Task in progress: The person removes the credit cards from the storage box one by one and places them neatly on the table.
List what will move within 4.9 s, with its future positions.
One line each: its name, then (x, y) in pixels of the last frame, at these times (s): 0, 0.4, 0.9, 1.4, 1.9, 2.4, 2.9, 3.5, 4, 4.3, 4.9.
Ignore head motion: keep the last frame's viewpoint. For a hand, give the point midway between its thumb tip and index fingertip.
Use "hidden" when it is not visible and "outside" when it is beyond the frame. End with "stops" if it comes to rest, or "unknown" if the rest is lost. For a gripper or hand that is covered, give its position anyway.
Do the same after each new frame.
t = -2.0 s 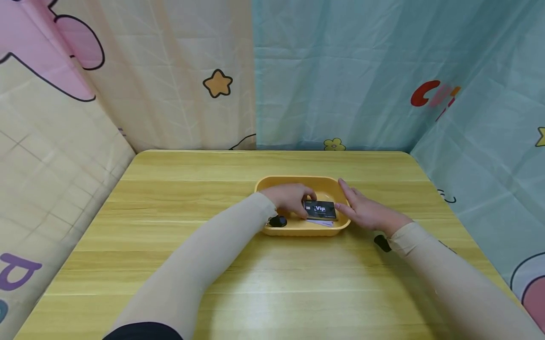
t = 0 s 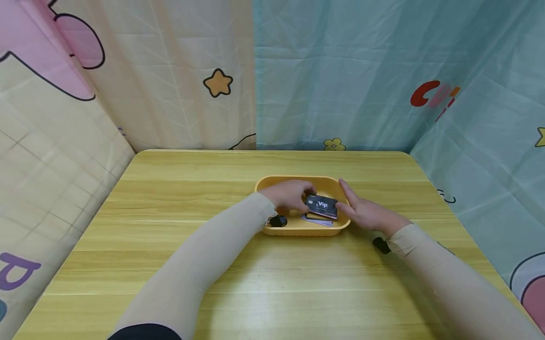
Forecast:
black VIP card: (322, 205) (322, 204) (323, 204) (323, 201) (314, 189) (287, 176) (257, 173) (240, 179) (242, 188) (241, 192) (243, 193)
left hand: (312, 204) (313, 203) (312, 203) (312, 199) (303, 187) (274, 175) (244, 172) (226, 179) (229, 185) (229, 190) (230, 192)

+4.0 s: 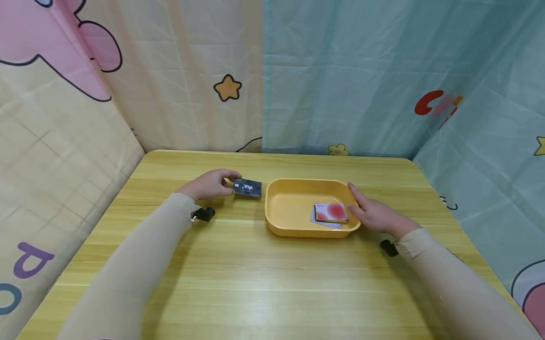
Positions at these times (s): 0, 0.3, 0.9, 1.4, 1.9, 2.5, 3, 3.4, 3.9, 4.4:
left hand: (236, 186) (235, 190) (236, 193) (235, 194) (236, 195) (237, 195) (236, 195) (237, 193) (246, 175) (283, 172)

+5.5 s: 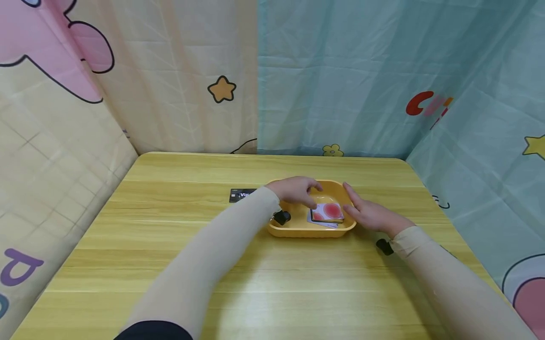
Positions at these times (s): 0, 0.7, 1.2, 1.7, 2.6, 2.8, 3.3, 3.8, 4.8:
pink and red card: (327, 212) (328, 211) (327, 211) (327, 211) (327, 209) (327, 207) (327, 207) (327, 204) (322, 194)
left hand: (319, 200) (318, 214) (317, 212) (318, 212) (318, 209) (318, 208) (318, 205) (320, 203) (314, 192)

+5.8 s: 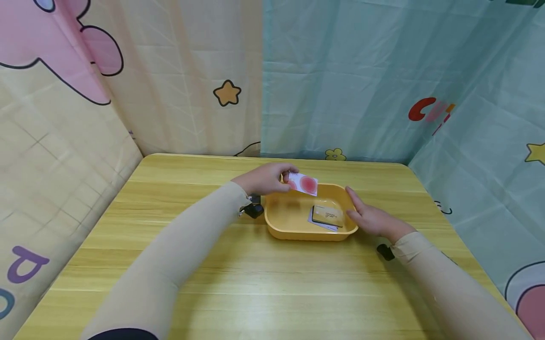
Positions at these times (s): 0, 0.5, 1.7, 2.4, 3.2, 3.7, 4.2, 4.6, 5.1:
pink and red card: (303, 183) (293, 179) (243, 176) (221, 186) (220, 192) stops
left hand: (294, 182) (281, 178) (231, 177) (207, 187) (207, 194) stops

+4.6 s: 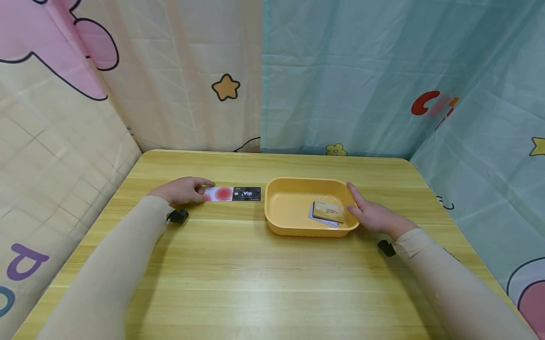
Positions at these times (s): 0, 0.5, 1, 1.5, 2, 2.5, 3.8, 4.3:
left hand: (209, 194) (208, 194) (209, 194) (209, 194) (210, 193) (207, 185) (273, 176) (297, 182)

